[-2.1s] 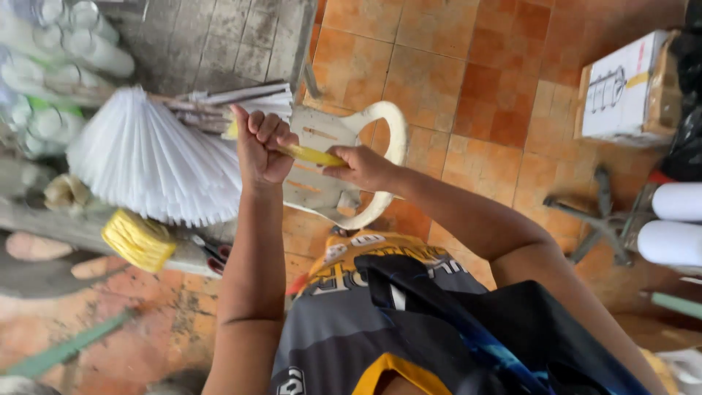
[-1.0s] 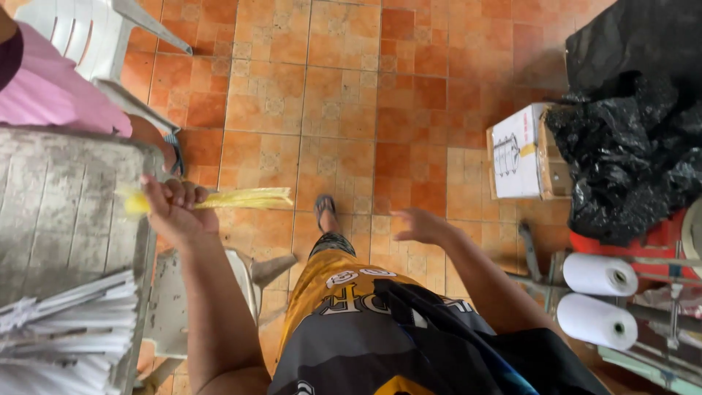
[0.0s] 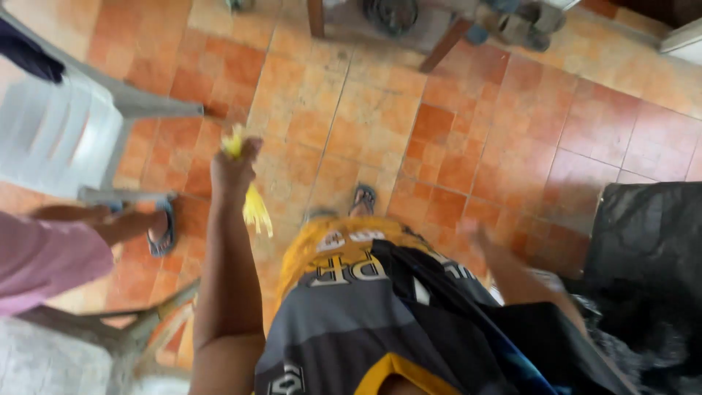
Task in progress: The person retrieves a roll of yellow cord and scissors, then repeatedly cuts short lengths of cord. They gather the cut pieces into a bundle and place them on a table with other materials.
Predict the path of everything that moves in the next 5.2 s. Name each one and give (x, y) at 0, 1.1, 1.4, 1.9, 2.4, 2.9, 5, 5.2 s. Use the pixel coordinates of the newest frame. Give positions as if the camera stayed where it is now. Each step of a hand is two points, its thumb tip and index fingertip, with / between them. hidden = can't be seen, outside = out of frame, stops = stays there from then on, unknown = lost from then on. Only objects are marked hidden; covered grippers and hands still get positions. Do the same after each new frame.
bundle of cut yellow cord pieces: (248, 187) outside outside outside outside outside hidden outside
long metal needle: hidden hidden hidden hidden hidden hidden (256, 271) (259, 361)
left hand: (257, 144)/(255, 151) outside outside outside outside outside unknown
right hand: (449, 230)/(455, 227) outside outside outside outside outside (244, 302)/(253, 289) (262, 358)/(262, 358)

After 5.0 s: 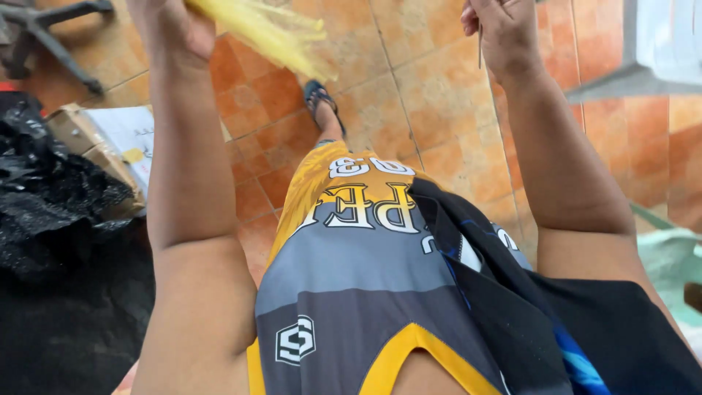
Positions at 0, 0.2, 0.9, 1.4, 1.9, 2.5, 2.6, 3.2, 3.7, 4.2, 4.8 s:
long metal needle: (480, 42) outside outside hidden hidden hidden hidden hidden hidden hidden outside
right hand: outside/(471, 19) outside outside outside outside outside outside outside outside unknown

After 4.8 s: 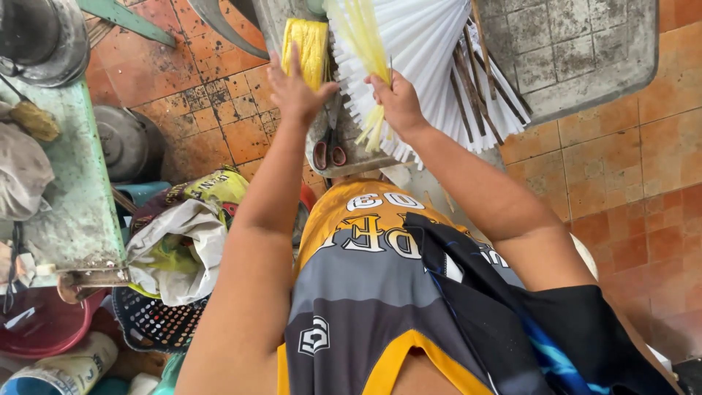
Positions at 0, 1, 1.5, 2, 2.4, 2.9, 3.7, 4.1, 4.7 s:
bundle of cut yellow cord pieces: (373, 66) (298, 70) (303, 93) (323, 81) stops
roll of yellow cord: (305, 53) (185, 15) (298, 46) (299, 37) (298, 38) (278, 47) stops
white plastic chair with loop backrest: (466, 187) (466, 187) (466, 187) (466, 187) (466, 187) (466, 187) (466, 229) (452, 255) (472, 223)
long metal needle: (391, 75) (334, 72) (312, 71) (350, 90) (394, 105) (397, 154) (312, 129) (289, 124) (272, 136)
left hand: (336, 81)/(289, 41) (207, 44)/(149, 4) (287, 74)/(289, 32) (308, 78)/(296, 22) (316, 77)/(298, 22) (383, 166)/(392, 141) (324, 152)/(326, 148) (301, 146)/(305, 149) (281, 145)/(284, 135)
right hand: (374, 74)/(368, 80) (299, 73)/(301, 75) (299, 80)/(302, 85) (342, 86)/(345, 72) (396, 97)/(386, 90) (394, 156)/(394, 148) (446, 301)/(448, 288) (432, 292)/(437, 279) (507, 154)/(523, 140)

